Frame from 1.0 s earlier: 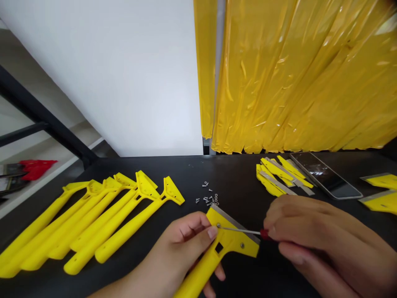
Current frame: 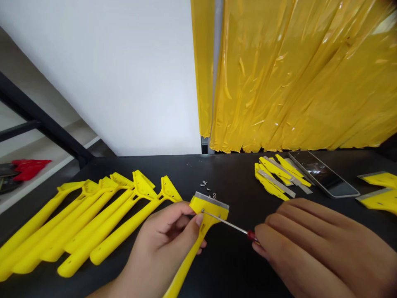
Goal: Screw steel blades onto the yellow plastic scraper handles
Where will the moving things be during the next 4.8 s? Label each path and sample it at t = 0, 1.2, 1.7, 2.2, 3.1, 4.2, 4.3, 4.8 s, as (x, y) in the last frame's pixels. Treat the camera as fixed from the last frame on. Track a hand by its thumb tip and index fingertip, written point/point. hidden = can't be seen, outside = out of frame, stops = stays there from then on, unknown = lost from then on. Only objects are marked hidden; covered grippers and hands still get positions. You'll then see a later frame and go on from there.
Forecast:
assembled yellow scraper with blade: (197, 241) (201, 245) (199, 240) (202, 239) (204, 236) (199, 236) (200, 236) (203, 238)
red-handled screwdriver: (252, 236) (255, 239) (251, 236) (254, 231) (251, 230) (247, 226) (247, 224) (248, 229)
left hand: (207, 216)/(203, 226) (211, 222)/(207, 234) (209, 218)/(206, 229) (211, 218)/(208, 225) (211, 218)/(212, 222) (209, 214)/(207, 223) (208, 214)/(207, 222) (209, 218)/(208, 228)
right hand: (274, 239)/(254, 240) (265, 248)/(257, 243) (256, 240)/(256, 247) (262, 234)/(271, 257) (258, 234)/(262, 243) (256, 234)/(265, 246) (254, 234)/(263, 245) (250, 236)/(268, 253)

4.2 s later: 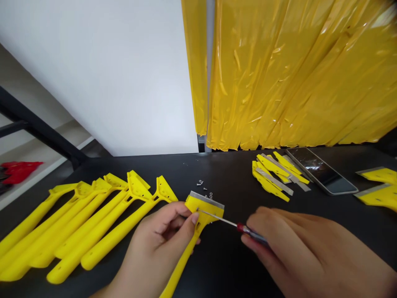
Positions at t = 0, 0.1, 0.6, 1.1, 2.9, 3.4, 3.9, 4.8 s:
assembled yellow scraper with blade: (193, 239) (193, 240) (197, 242) (192, 242) hidden hidden hidden outside
yellow plastic scraper handle: (132, 219) (132, 219) (132, 219) (132, 219) (132, 219) (151, 229) (177, 242) (195, 242)
yellow plastic clamp plate: (270, 187) (270, 187) (270, 187) (270, 187) (270, 187) (270, 187) (270, 187) (257, 187)
right hand: (251, 237)/(261, 249) (249, 237)/(258, 248) (245, 239)/(264, 256) (246, 240)/(259, 258) unknown

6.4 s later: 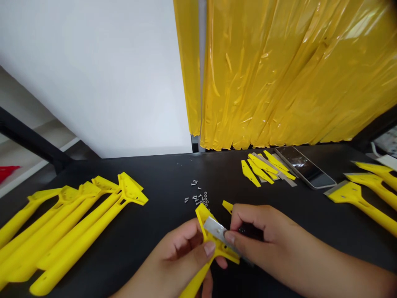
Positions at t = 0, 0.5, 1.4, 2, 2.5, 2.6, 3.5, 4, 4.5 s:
red-handled screwdriver: (247, 230) (248, 240) (254, 214) (241, 231) (243, 235) (243, 237) (256, 272) (253, 227) (248, 229)
yellow plastic scraper handle: (203, 267) (209, 283) (195, 273) (197, 281) (201, 294) (202, 296) (193, 266) (190, 264) hidden
steel blade: (218, 231) (225, 247) (216, 242) (207, 228) (209, 229) (230, 245) (224, 245) (208, 214) (206, 216)
yellow plastic clamp plate: (229, 208) (229, 208) (238, 217) (226, 247) (229, 255) (228, 258) (216, 257) (207, 228) (204, 232)
left hand: (220, 239)/(223, 244) (230, 250)/(232, 262) (212, 227)/(214, 253) (214, 231)/(221, 248) (232, 259)/(227, 260) (234, 263)/(228, 261) (195, 270)/(227, 233) (207, 229)/(209, 229) unknown
right hand: (225, 236)/(237, 250) (222, 243)/(238, 258) (244, 222)/(248, 220) (217, 246)/(231, 248) (219, 261)/(232, 255) (220, 267)/(233, 258) (218, 289)/(219, 292) (226, 240)/(238, 248) (224, 242)/(228, 253)

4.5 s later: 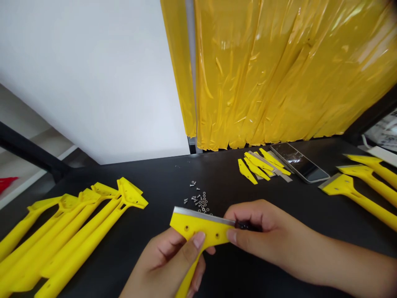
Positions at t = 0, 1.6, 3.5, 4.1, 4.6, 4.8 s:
red-handled screwdriver: (244, 225) hidden (239, 205) (230, 229) (228, 227) (231, 225)
yellow plastic scraper handle: hidden (182, 259) (180, 260) (169, 243) stops
steel blade: (204, 215) (191, 209) (189, 208) (179, 197) stops
yellow plastic clamp plate: (202, 230) (189, 223) (187, 223) (178, 207) stops
right hand: (222, 239)/(227, 250) (222, 224)/(221, 232) (222, 211)/(216, 218) (230, 244)/(228, 240) (228, 240)/(225, 237) (234, 235)/(229, 233)

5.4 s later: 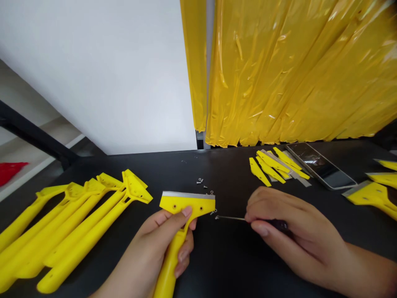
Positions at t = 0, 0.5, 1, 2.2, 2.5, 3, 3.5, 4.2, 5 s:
red-handled screwdriver: (251, 220) (253, 216) (257, 220) (263, 222) (263, 223) (265, 223) (265, 227) (262, 216) (247, 206)
yellow plastic scraper handle: (176, 246) (175, 247) (177, 247) (188, 260) stops
steel blade: (189, 195) (188, 195) (190, 197) (204, 209) stops
yellow plastic clamp plate: (188, 205) (187, 205) (189, 208) (201, 222) stops
small steel screw: (216, 218) (217, 215) (221, 221) (216, 227) (216, 227) (216, 224) (216, 224) (217, 225) (215, 228)
left hand: (196, 208)/(193, 228) (194, 209)/(191, 230) (198, 211)/(194, 231) (205, 222)/(204, 247) stops
right hand: (254, 228)/(249, 228) (256, 218)/(251, 223) (260, 221)/(259, 228) (273, 223)/(267, 227) (271, 223)/(263, 224) (276, 226)/(266, 226) (277, 239)/(267, 230) (270, 207)/(261, 217) (254, 188)/(245, 205)

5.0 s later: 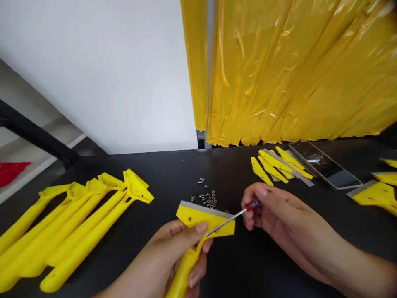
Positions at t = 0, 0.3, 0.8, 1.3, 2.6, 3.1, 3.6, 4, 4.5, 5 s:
red-handled screwdriver: (249, 207) (249, 205) (250, 204) (250, 202) (256, 199) (259, 243) (257, 247) (256, 242) (257, 245) (252, 239)
steel blade: (207, 209) (207, 209) (207, 209) (205, 207) (201, 204) (203, 210) (201, 208) (201, 208) (201, 208) (198, 205)
yellow plastic clamp plate: (205, 222) (205, 222) (204, 221) (202, 219) (199, 216) (201, 222) (199, 221) (199, 220) (199, 220) (196, 216)
small steel screw: (216, 229) (216, 227) (216, 226) (214, 223) (212, 220) (216, 228) (213, 227) (212, 225) (213, 225) (211, 222)
left hand: (205, 221)/(208, 248) (206, 219)/(209, 245) (204, 221)/(206, 249) (203, 218)/(206, 245) (201, 216)/(203, 243) (211, 228)/(203, 258) (208, 223)/(193, 269) (208, 221)/(194, 259) (209, 221)/(195, 261) (208, 218)/(194, 251)
right hand: (257, 189)/(247, 206) (258, 188)/(248, 204) (255, 185)/(246, 201) (257, 186)/(249, 202) (263, 184)/(253, 198) (264, 255)/(259, 256) (260, 247)/(266, 261) (259, 248)/(266, 259) (257, 252)/(268, 257) (262, 242)/(264, 253)

